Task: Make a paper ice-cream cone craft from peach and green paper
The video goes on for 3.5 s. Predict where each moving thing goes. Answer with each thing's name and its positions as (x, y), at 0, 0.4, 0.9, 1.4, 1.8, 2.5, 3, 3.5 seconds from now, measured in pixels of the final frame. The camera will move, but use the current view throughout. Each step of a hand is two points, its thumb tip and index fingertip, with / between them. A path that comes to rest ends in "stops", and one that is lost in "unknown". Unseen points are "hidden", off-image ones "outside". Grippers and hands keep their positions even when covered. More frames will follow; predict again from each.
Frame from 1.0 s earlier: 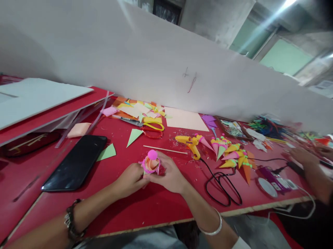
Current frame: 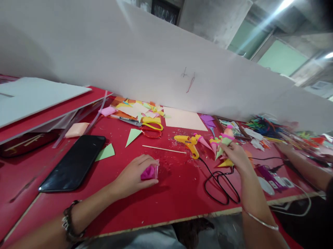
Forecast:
green paper ice-cream cone with pink top: (225, 142) (213, 143) (209, 145) stops
bag of bright pink clay: (150, 172) (149, 169) (150, 168) (149, 169) (144, 162) (130, 159) (122, 157) (114, 155)
wooden skewer: (164, 149) (164, 149) (164, 149) (164, 149) (160, 148) (151, 154) stops
left hand: (158, 180)/(159, 168) (154, 174)/(155, 157) (153, 177)/(154, 156) (153, 177)/(156, 161) (145, 171)/(150, 154) (133, 166)/(132, 152) (141, 166)/(143, 153) (128, 167)/(142, 158)
right hand: (221, 143)/(220, 149) (212, 146)/(216, 146) (215, 139)/(218, 139) (171, 158)/(168, 155) (170, 150)/(165, 151) (156, 155)/(155, 155) (160, 157)/(157, 158) (164, 156)/(161, 154)

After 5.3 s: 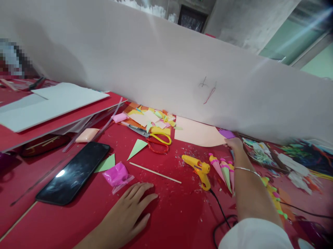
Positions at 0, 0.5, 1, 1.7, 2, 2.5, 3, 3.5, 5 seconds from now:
peach paper sheet: hidden (197, 134) (197, 133) (197, 133) (197, 133) (197, 133) (197, 133) (198, 135) (226, 69)
left hand: (143, 213)/(157, 198) (143, 213)/(157, 198) (143, 211)/(157, 197) (143, 212)/(158, 197) (143, 212)/(158, 199) (142, 213)/(158, 199) (142, 213)/(158, 199) (143, 213)/(158, 199) (128, 187)/(142, 177)

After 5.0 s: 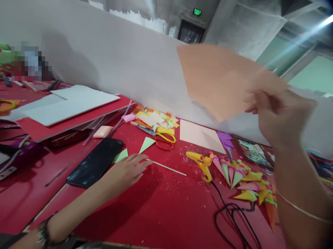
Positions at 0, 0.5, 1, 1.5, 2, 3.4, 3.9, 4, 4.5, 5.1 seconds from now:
wooden skewer: (166, 167) (168, 157) (165, 151) stops
peach paper sheet: (224, 80) (194, 148) (151, 220) (163, 224) (165, 197) (166, 189) stops
left hand: (144, 174)/(154, 167) (157, 165)/(163, 158) unknown
right hand: (256, 97)/(249, 93) (228, 188)/(213, 174) outside/(202, 232) outside/(208, 243) (194, 205)/(194, 215) (192, 192)/(196, 200) (193, 191)/(196, 198) stops

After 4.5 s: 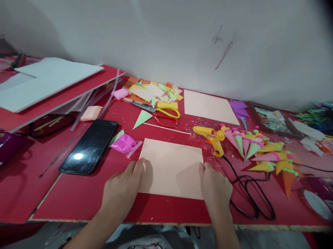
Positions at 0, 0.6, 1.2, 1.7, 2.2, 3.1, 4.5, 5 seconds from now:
peach paper sheet: (171, 168) (172, 168) (171, 168) (171, 168) (172, 169) (172, 168) (176, 169) (169, 207)
left hand: (135, 171)/(140, 162) (150, 185)/(159, 166) (140, 187)/(151, 166) (137, 189)/(149, 164) (137, 190)/(147, 163) (137, 190)/(148, 163) (155, 181)/(156, 180) (164, 186)/(149, 188)
right hand: (203, 166)/(206, 171) (203, 166)/(206, 171) (203, 166)/(206, 171) (190, 180)/(187, 169) (149, 219)/(143, 198) (172, 212)/(167, 198) (195, 183)/(189, 181) (181, 183)/(178, 187)

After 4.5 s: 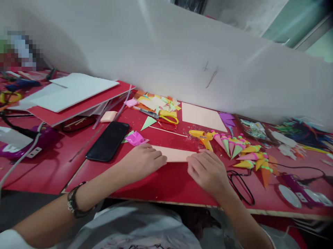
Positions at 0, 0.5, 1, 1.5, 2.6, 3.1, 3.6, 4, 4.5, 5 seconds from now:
peach paper sheet: (176, 155) (173, 171) (162, 165) (170, 161) (185, 145) (170, 146) (178, 146) (179, 145) (191, 141) (184, 144)
left hand: (161, 164)/(161, 164) (170, 157)/(159, 162) unknown
right hand: (189, 163)/(186, 163) (180, 156)/(178, 161) (210, 148)/(207, 151) (195, 152)/(191, 156) (230, 140)/(225, 142) (182, 155)/(189, 142) (168, 175)/(177, 144) (186, 151)/(185, 140) (240, 133)/(232, 139) (236, 135)/(227, 144)

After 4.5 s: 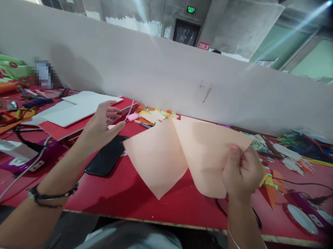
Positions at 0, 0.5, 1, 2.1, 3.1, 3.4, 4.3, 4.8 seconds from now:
peach paper sheet: (187, 156) (179, 158) (178, 168) (185, 162) (189, 172) (193, 173) (204, 165) (190, 156)
peach paper half-sheet: hidden hidden hidden (139, 158) (133, 163) (132, 165) (149, 111) (149, 122)
left hand: (127, 124)/(123, 104) (163, 120)/(159, 127) (164, 122)/(151, 133) (150, 122)/(139, 132) unknown
right hand: (231, 148)/(226, 154) (227, 150)/(220, 159) (217, 149)/(222, 167) (215, 156)/(217, 171) (211, 166)/(208, 165) (217, 166)/(214, 165) (228, 167)/(225, 163) (204, 167)/(204, 161)

